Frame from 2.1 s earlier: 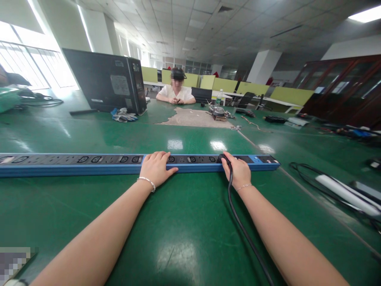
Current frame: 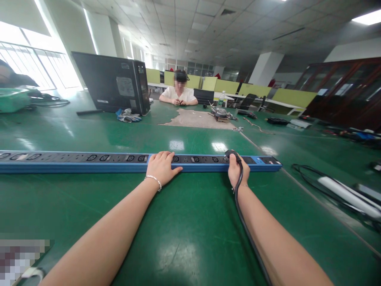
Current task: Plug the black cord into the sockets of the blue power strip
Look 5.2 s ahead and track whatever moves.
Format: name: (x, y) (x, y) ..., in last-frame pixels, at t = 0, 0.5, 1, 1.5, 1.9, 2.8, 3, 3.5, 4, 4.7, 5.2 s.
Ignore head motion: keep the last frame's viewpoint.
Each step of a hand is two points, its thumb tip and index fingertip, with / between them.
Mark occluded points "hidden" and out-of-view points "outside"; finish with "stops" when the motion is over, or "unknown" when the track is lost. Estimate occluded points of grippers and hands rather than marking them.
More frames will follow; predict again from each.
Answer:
black power cord with plug: (239, 211) (209, 206) (196, 208) (191, 213) (189, 210) (185, 210) (184, 210) (184, 209) (183, 208) (183, 208) (157, 207)
left hand: (181, 167)/(175, 154) (181, 167)/(175, 154) (181, 167)/(175, 154) (182, 167)/(176, 154) (182, 166)/(182, 149) (185, 159)/(189, 158) (185, 159)/(188, 158) (188, 161)/(188, 156) (188, 161)/(189, 155) (188, 161)/(189, 155) (169, 148)/(168, 143)
right hand: (233, 155)/(230, 152) (191, 155)/(190, 150) (184, 154)/(186, 149) (185, 160)/(188, 152) (189, 168)/(189, 152) (194, 169)/(192, 156) stops

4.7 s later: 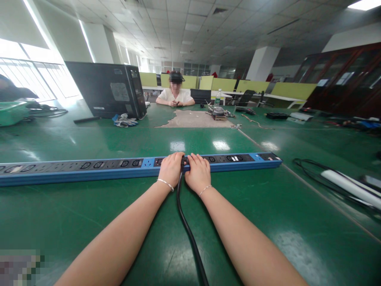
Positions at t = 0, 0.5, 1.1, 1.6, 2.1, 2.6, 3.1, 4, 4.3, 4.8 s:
black power cord with plug: (181, 211) (153, 212) (141, 216) (135, 217) (135, 217) (138, 219) (139, 222) (141, 227) (141, 227) (148, 226)
left hand: (184, 162)/(185, 156) (163, 150)/(162, 145) (148, 157)/(149, 151) (148, 159)/(148, 153) (149, 162)/(148, 156) (148, 164)/(148, 159) (151, 157)/(149, 156) (150, 158)/(149, 157) (150, 159)/(149, 157) (150, 149)/(148, 147)

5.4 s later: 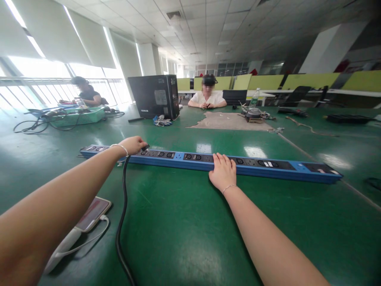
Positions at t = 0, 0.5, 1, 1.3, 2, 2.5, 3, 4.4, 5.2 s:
black power cord with plug: (124, 208) (131, 208) (133, 210) (135, 210) (136, 211) (136, 211) (136, 209) (159, 213) (161, 218)
left hand: (146, 144)/(143, 147) (153, 147)/(149, 147) (153, 151)/(150, 150) (154, 151)/(151, 149) (154, 151)/(150, 150) (154, 151)/(151, 149) (153, 149)/(150, 148) (180, 152)/(178, 152) (180, 148)/(177, 154)

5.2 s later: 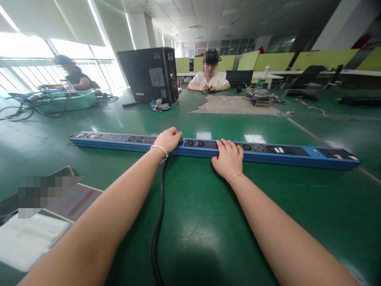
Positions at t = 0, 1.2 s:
black power cord with plug: (162, 207) (169, 202)
left hand: (180, 134)/(177, 140) (173, 140)/(175, 139)
right hand: (217, 155)/(217, 142) (176, 145)/(178, 137)

